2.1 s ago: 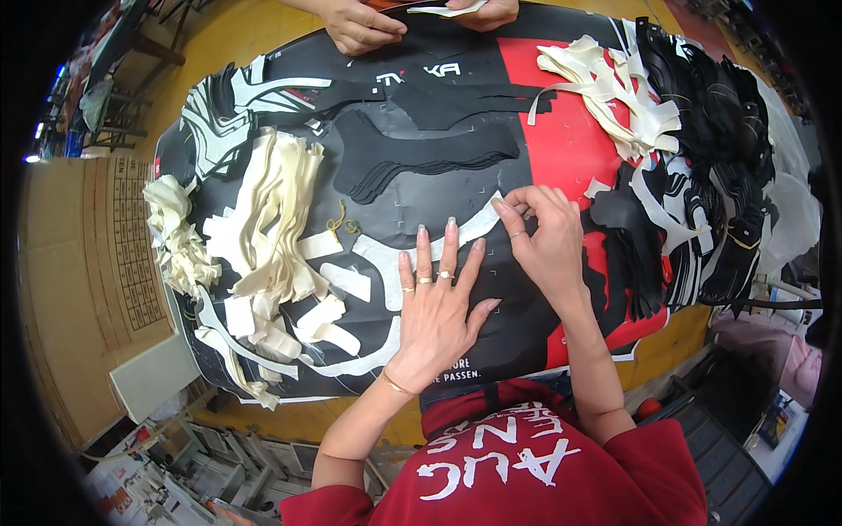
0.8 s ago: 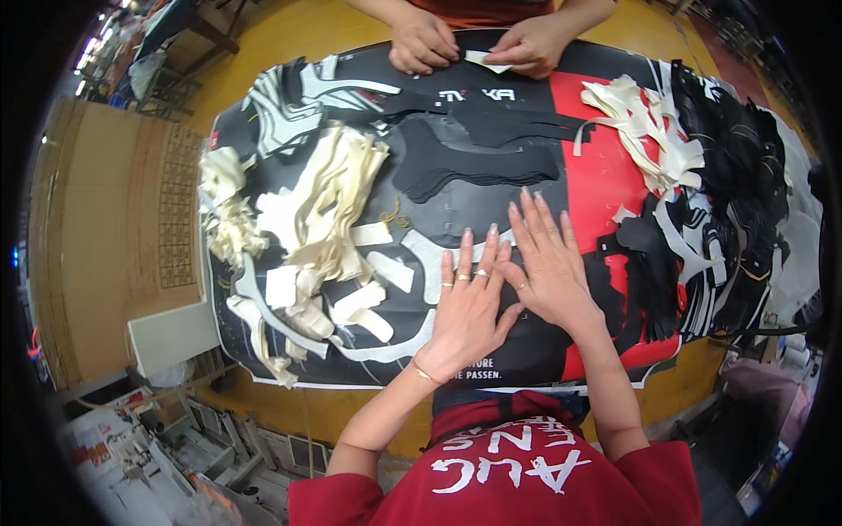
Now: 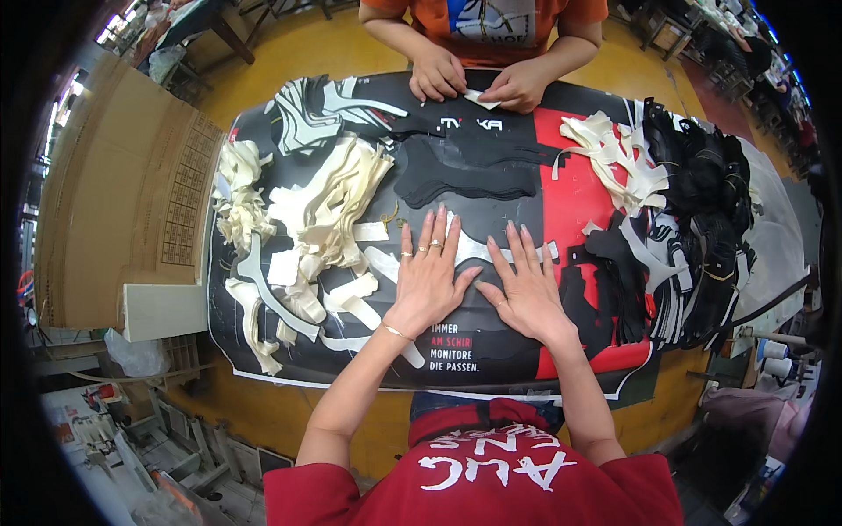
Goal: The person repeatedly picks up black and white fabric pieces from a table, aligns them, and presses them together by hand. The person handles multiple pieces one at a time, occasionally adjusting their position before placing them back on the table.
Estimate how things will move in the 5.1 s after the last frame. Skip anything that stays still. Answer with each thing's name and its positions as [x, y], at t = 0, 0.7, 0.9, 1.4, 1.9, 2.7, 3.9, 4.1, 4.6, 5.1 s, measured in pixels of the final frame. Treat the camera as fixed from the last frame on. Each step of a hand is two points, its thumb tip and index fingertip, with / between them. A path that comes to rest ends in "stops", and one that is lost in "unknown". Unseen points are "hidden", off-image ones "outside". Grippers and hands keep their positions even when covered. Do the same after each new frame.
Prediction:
white Y-shaped fabric piece: [476, 250] [470, 250] [465, 250] [464, 251] [470, 254] [478, 257] [473, 270] [468, 270] [463, 277] [480, 273]
left hand: [475, 268]/[452, 218] [451, 288]/[437, 253] [457, 261]/[443, 221] [463, 259]/[431, 215] [473, 264]/[444, 220] [478, 265]/[451, 222] [452, 233]/[453, 239] [450, 230]/[449, 237] [454, 237]/[457, 234] [471, 273]/[466, 245]

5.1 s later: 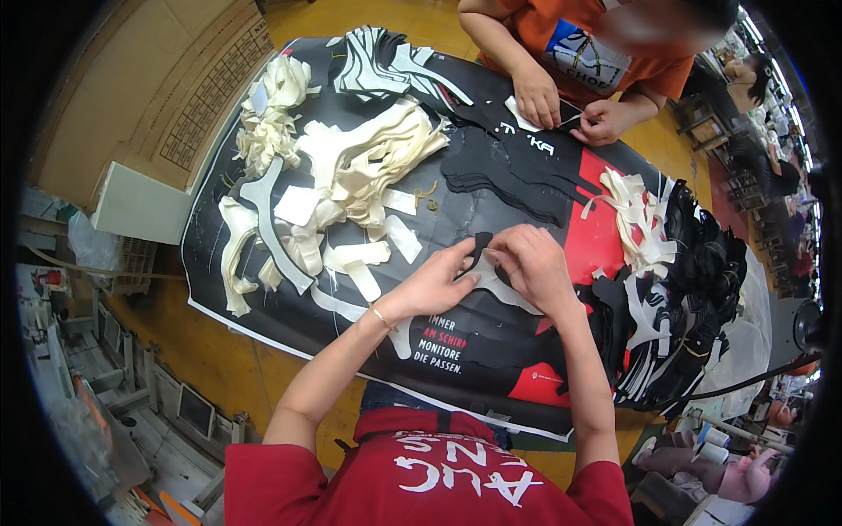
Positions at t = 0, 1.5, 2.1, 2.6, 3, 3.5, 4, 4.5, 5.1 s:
white Y-shaped fabric piece: [489, 279] [495, 296] [461, 258] [464, 239] [468, 238] [481, 236] [496, 234] [488, 231] [488, 231]
left hand: [479, 277]/[482, 248] [488, 271]/[470, 279] [456, 239]/[464, 237] [459, 259]/[453, 211] [459, 263]/[450, 212] unknown
right hand: [493, 255]/[498, 247] [481, 252]/[480, 232] [496, 249]/[505, 234] [449, 290]/[475, 245] [508, 277]/[549, 251] [542, 284]/[575, 256] [530, 285]/[549, 256] [503, 365]/[516, 342] [502, 208]/[518, 190]

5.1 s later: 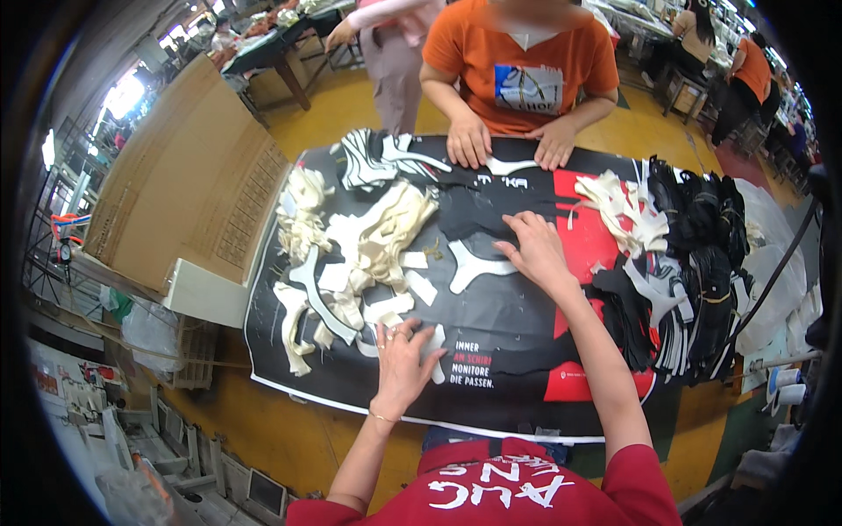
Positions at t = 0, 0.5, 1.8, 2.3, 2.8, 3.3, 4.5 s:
white Y-shaped fabric piece: [421, 354] [418, 346] [453, 349] [518, 350] [537, 351] [560, 363] [388, 337]
black Y-shaped fabric piece: [480, 210] [481, 202] [500, 317] stops
left hand: [441, 350]/[430, 330] [443, 343]/[429, 336] [452, 334]/[450, 319] [497, 364]/[501, 335] [503, 375]/[517, 373] [504, 390]/[519, 371] [357, 358]/[345, 338]
right hand: [498, 245]/[507, 226] [495, 224]/[504, 205] [488, 359]/[484, 329] [561, 324]/[555, 311] [587, 342]/[584, 326] [600, 346]/[597, 343] [423, 305]/[421, 281]

